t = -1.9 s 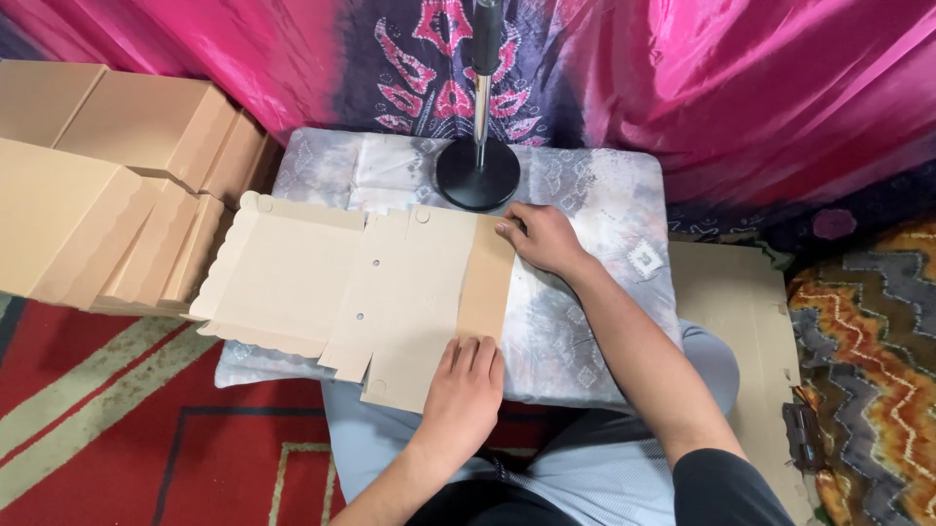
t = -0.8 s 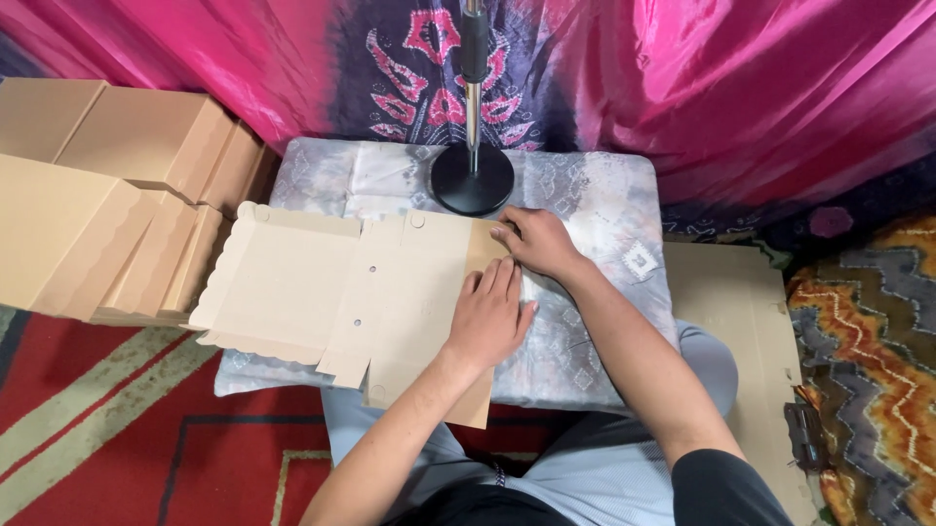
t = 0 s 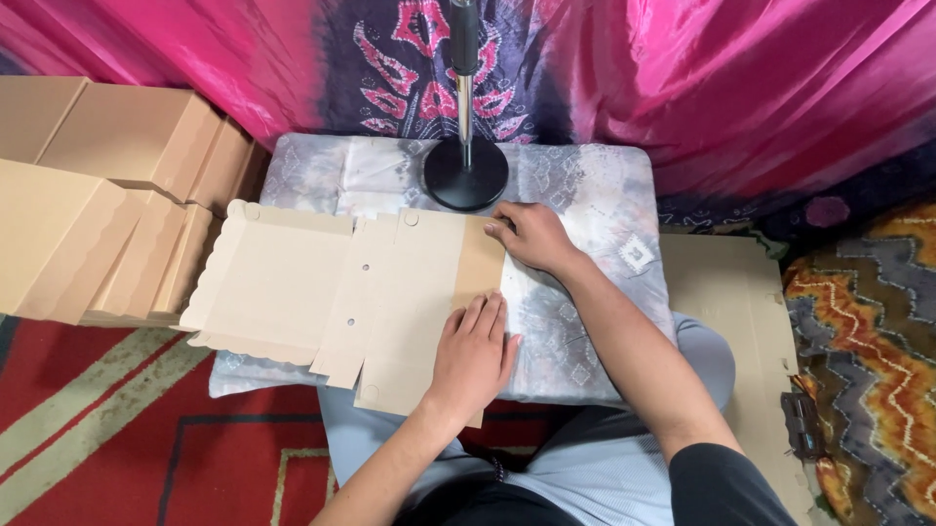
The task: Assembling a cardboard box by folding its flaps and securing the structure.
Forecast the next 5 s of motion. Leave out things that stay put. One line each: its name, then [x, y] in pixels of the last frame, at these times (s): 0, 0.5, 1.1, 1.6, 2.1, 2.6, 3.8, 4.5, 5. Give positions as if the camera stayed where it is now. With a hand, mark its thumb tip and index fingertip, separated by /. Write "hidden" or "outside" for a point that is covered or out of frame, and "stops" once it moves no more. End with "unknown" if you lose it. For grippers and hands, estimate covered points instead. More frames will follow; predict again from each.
left hand: [519, 336]/[504, 303] [513, 378]/[498, 342] [515, 379]/[497, 344] [495, 331]/[497, 316] [511, 283]/[506, 254] [515, 314]/[501, 285] [488, 224]/[472, 162] [471, 216]/[466, 147] [471, 220]/[455, 152]
right hand: [488, 228]/[494, 223] [489, 228]/[499, 227] [489, 225]/[498, 224] [490, 222]/[494, 218] [490, 222]/[495, 218] [490, 225]/[494, 219] [490, 221]/[493, 216] [487, 219]/[496, 205] [475, 278]/[483, 244]

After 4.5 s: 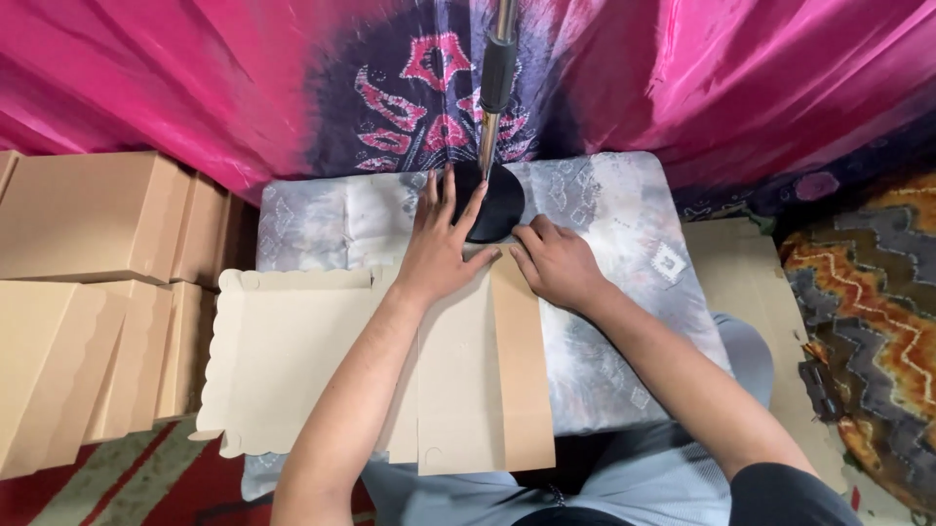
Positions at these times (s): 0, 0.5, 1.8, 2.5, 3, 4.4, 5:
left hand: [497, 250]/[486, 181] [500, 256]/[472, 186] [496, 256]/[462, 197] stops
right hand: [512, 249]/[517, 232] [517, 317]/[515, 279] [506, 323]/[519, 289] [506, 314]/[504, 276] [547, 394]/[507, 363] [503, 446]/[493, 384] [478, 357]/[478, 301]

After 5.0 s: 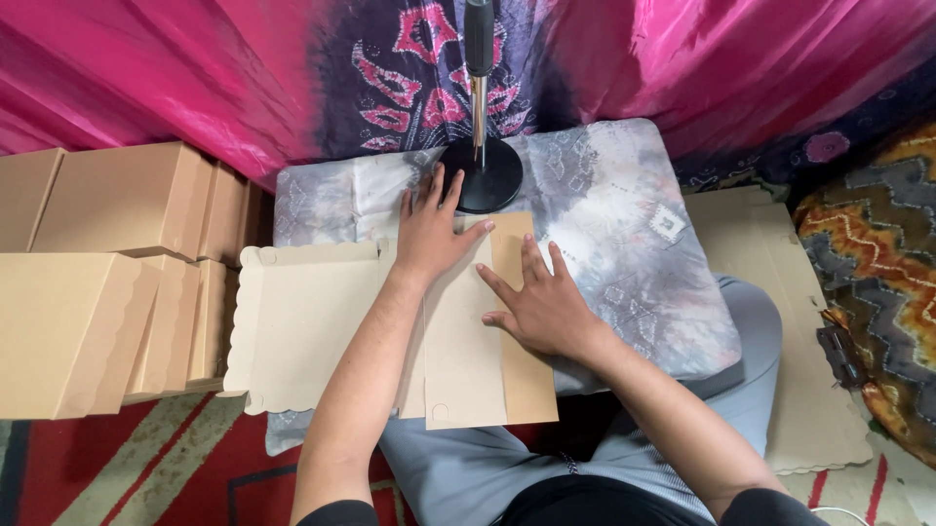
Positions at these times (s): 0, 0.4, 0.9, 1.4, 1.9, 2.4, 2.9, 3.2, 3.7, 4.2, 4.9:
left hand: [493, 224]/[461, 172] [491, 222]/[460, 173] [489, 221]/[461, 172] [470, 211]/[457, 173] [453, 201]/[450, 180] stops
right hand: [478, 317]/[478, 267] [479, 296]/[475, 251] [478, 380]/[454, 323] [471, 328]/[442, 289] [477, 379]/[433, 336] [492, 416]/[429, 379] [498, 421]/[427, 382] [495, 400]/[432, 376] [466, 329]/[417, 297] [497, 432]/[431, 404] [474, 295]/[432, 278]

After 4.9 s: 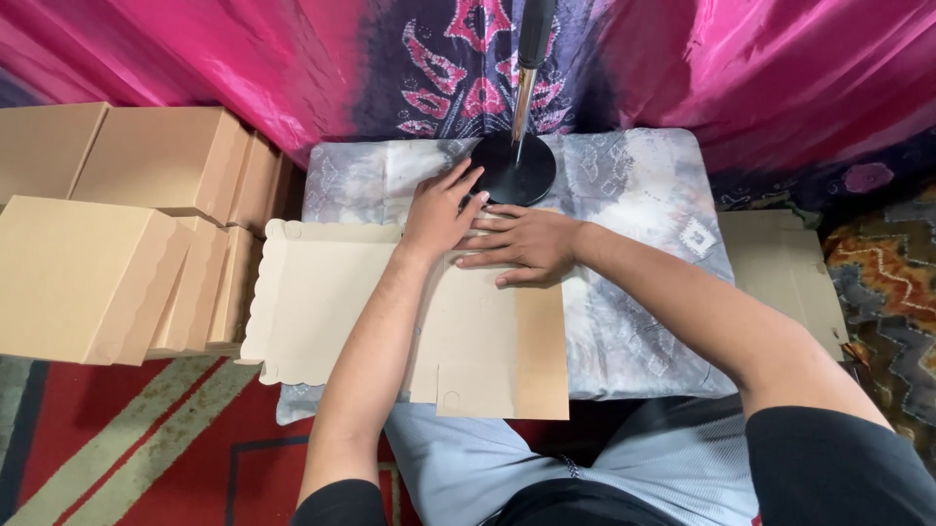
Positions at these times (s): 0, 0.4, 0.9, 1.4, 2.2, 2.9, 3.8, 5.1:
right hand: [499, 287]/[458, 266] [495, 359]/[451, 315] [497, 388]/[447, 352] [488, 282]/[475, 240] [501, 308]/[505, 264] [501, 367]/[501, 307] [494, 402]/[492, 332] [499, 368]/[497, 306]

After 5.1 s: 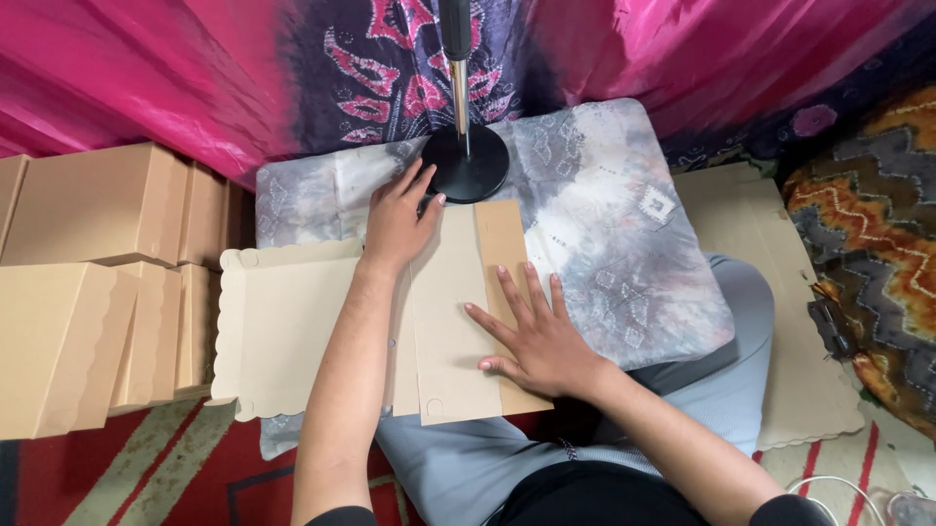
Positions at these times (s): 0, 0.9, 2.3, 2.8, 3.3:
right hand: [476, 368]/[466, 306] [476, 386]/[468, 320] [447, 359]/[424, 306] [467, 353]/[418, 320] [488, 379]/[427, 351]

